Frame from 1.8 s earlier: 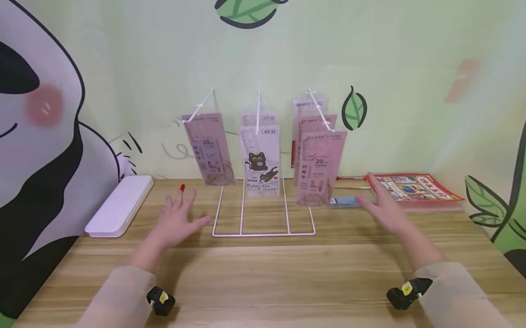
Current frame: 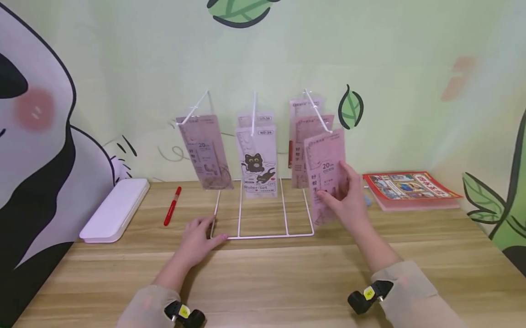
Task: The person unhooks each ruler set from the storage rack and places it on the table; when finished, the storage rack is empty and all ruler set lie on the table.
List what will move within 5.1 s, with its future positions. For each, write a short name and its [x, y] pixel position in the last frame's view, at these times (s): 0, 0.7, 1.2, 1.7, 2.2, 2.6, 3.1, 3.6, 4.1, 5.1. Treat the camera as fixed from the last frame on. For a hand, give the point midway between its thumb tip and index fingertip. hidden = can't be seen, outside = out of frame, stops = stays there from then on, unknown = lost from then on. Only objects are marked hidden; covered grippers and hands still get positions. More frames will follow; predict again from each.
pink ruler set packet: [327, 175] [338, 179] [348, 179] [374, 185] [412, 196] [440, 211] [463, 229] [471, 250] [471, 256] [472, 259]
right hand: [322, 176] [334, 177] [343, 178] [367, 181] [402, 187] [425, 196] [446, 210] [452, 227] [453, 232] [454, 234]

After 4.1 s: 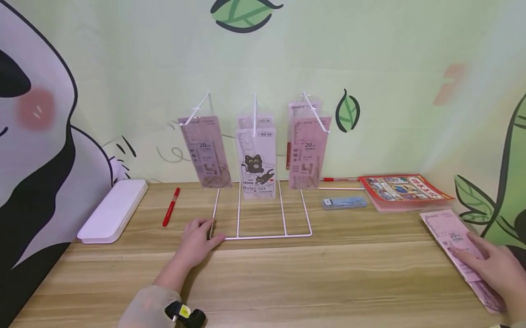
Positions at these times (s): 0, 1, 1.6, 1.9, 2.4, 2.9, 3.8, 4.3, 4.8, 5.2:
pink ruler set packet: [309, 152] [309, 152] [309, 152] [309, 152] [309, 152] [309, 152] [314, 157] [324, 167] [331, 175] [340, 181]
right hand: [446, 233] [447, 234] [396, 206] [364, 197] [328, 184] [311, 174] [311, 163] [317, 163] [324, 167] [331, 173]

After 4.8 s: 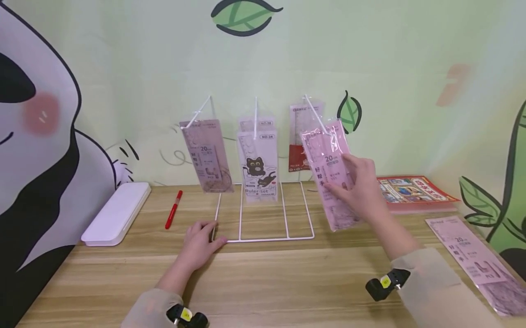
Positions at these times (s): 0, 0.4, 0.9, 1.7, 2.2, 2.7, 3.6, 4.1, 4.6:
pink ruler set packet: [333, 175] [341, 181] [350, 186] [369, 189] [393, 207] [406, 229] [424, 262] [433, 268] [434, 268]
right hand: [326, 168] [333, 174] [340, 181] [357, 181] [378, 192] [388, 208] [403, 240] [410, 245] [412, 243]

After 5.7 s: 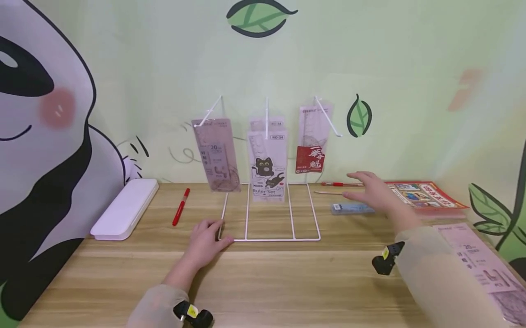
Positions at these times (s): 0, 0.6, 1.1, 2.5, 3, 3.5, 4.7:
red and white ruler set packet: [312, 139] [312, 139] [314, 140] [313, 149] [323, 160] [339, 174] [369, 188]
right hand: [336, 183] [317, 169] [311, 161] [311, 149] [320, 156] [332, 163] [362, 169]

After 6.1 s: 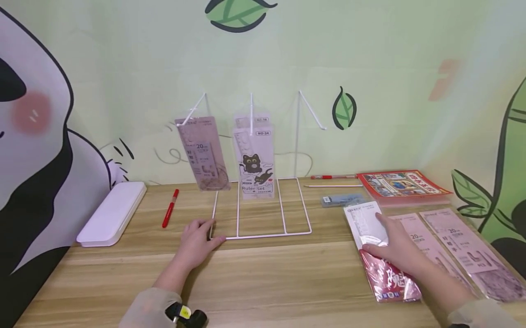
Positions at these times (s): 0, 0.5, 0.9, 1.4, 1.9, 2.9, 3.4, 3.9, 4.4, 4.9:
ruler set packet with black cat print: [255, 164] [255, 164] [255, 164] [255, 164] [255, 164] [256, 165] [262, 168] [271, 169] [276, 179] [282, 184]
right hand: [358, 223] [356, 230] [359, 231] [357, 222] [321, 202] [258, 175] [258, 168] [271, 164] [275, 169] [280, 174]

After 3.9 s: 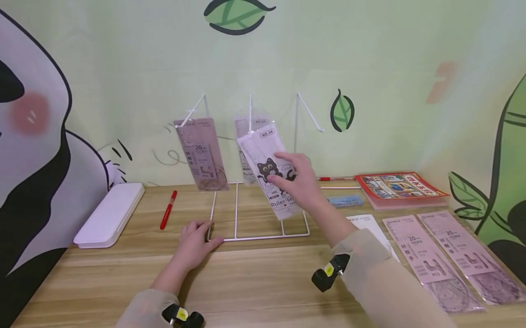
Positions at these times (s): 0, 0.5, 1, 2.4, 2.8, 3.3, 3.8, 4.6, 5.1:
ruler set packet with black cat print: [270, 170] [274, 180] [280, 186] [331, 226] [336, 241] [340, 253] [340, 259] [340, 263] [341, 264]
right hand: [269, 165] [273, 170] [278, 176] [319, 198] [318, 211] [319, 222] [319, 230] [320, 235] [317, 226]

